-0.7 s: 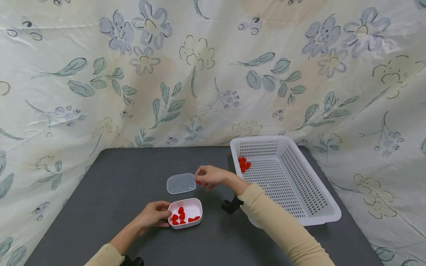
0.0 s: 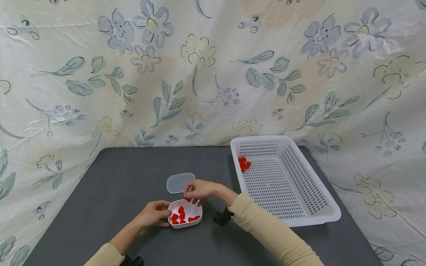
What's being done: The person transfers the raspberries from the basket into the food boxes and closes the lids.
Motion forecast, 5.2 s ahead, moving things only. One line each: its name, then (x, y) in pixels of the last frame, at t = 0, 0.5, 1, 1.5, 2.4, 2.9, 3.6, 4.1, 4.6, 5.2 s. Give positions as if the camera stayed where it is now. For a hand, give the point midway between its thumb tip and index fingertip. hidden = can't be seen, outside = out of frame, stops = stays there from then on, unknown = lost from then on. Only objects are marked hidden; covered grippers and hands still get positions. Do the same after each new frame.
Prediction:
red raspberry: (188, 199) (187, 207) (185, 211) (187, 217) stops
right hand: (185, 198) (185, 206) (185, 208) (185, 190) (229, 145) (245, 157) (251, 171) (247, 172) (245, 170) (243, 167)

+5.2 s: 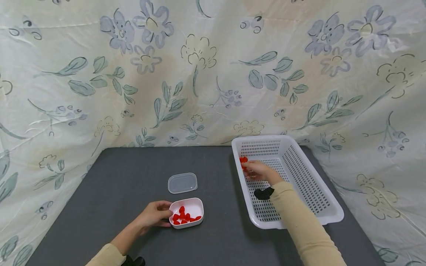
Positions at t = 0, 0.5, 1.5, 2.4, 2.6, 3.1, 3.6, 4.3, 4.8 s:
red raspberry: (245, 169) (245, 164) (221, 162) (196, 188) (193, 195) (190, 203) (190, 206) stops
right hand: (244, 166) (245, 159) (220, 160) (194, 187) (190, 195) (187, 204) (187, 202) (199, 164) (220, 146)

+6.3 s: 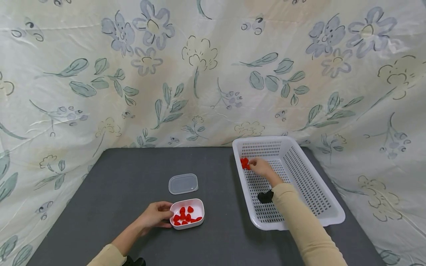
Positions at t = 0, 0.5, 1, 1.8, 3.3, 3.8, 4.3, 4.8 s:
red raspberry: hidden (247, 170) (245, 172) (246, 172) (219, 165) (199, 190) (196, 203) (195, 206)
right hand: (252, 164) (251, 168) (248, 172) (245, 169) (217, 163) (198, 188) (192, 203) (192, 205)

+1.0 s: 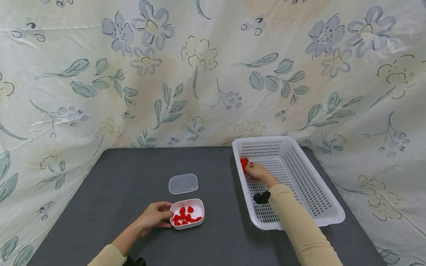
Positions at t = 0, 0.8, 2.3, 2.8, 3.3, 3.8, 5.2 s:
red raspberry: (245, 171) (245, 172) (218, 165) (199, 189) (195, 203) (195, 206) (196, 214)
right hand: (248, 172) (245, 169) (217, 163) (197, 188) (192, 203) (192, 205) (240, 147)

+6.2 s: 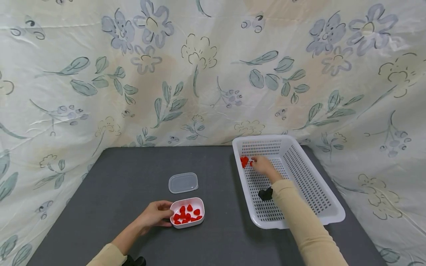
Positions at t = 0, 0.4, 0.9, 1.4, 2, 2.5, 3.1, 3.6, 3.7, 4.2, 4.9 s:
red raspberry: (252, 163) (248, 166) (247, 168) (245, 172) (245, 174) (243, 167) (238, 156) (221, 161) (216, 163) (199, 180) (190, 202)
right hand: (254, 161) (252, 165) (251, 167) (248, 171) (245, 170) (245, 162) (237, 154) (221, 160) (217, 163) (199, 181) (191, 204)

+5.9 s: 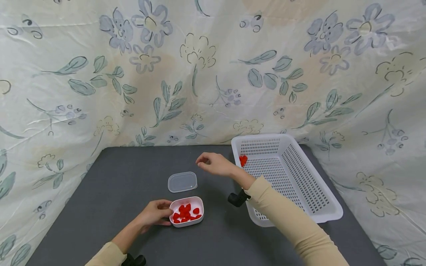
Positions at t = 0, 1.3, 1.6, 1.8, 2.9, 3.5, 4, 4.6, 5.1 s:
right hand: (199, 165) (245, 153) (249, 160) (251, 163) (247, 167) (245, 164) (244, 166) (243, 166) (244, 159)

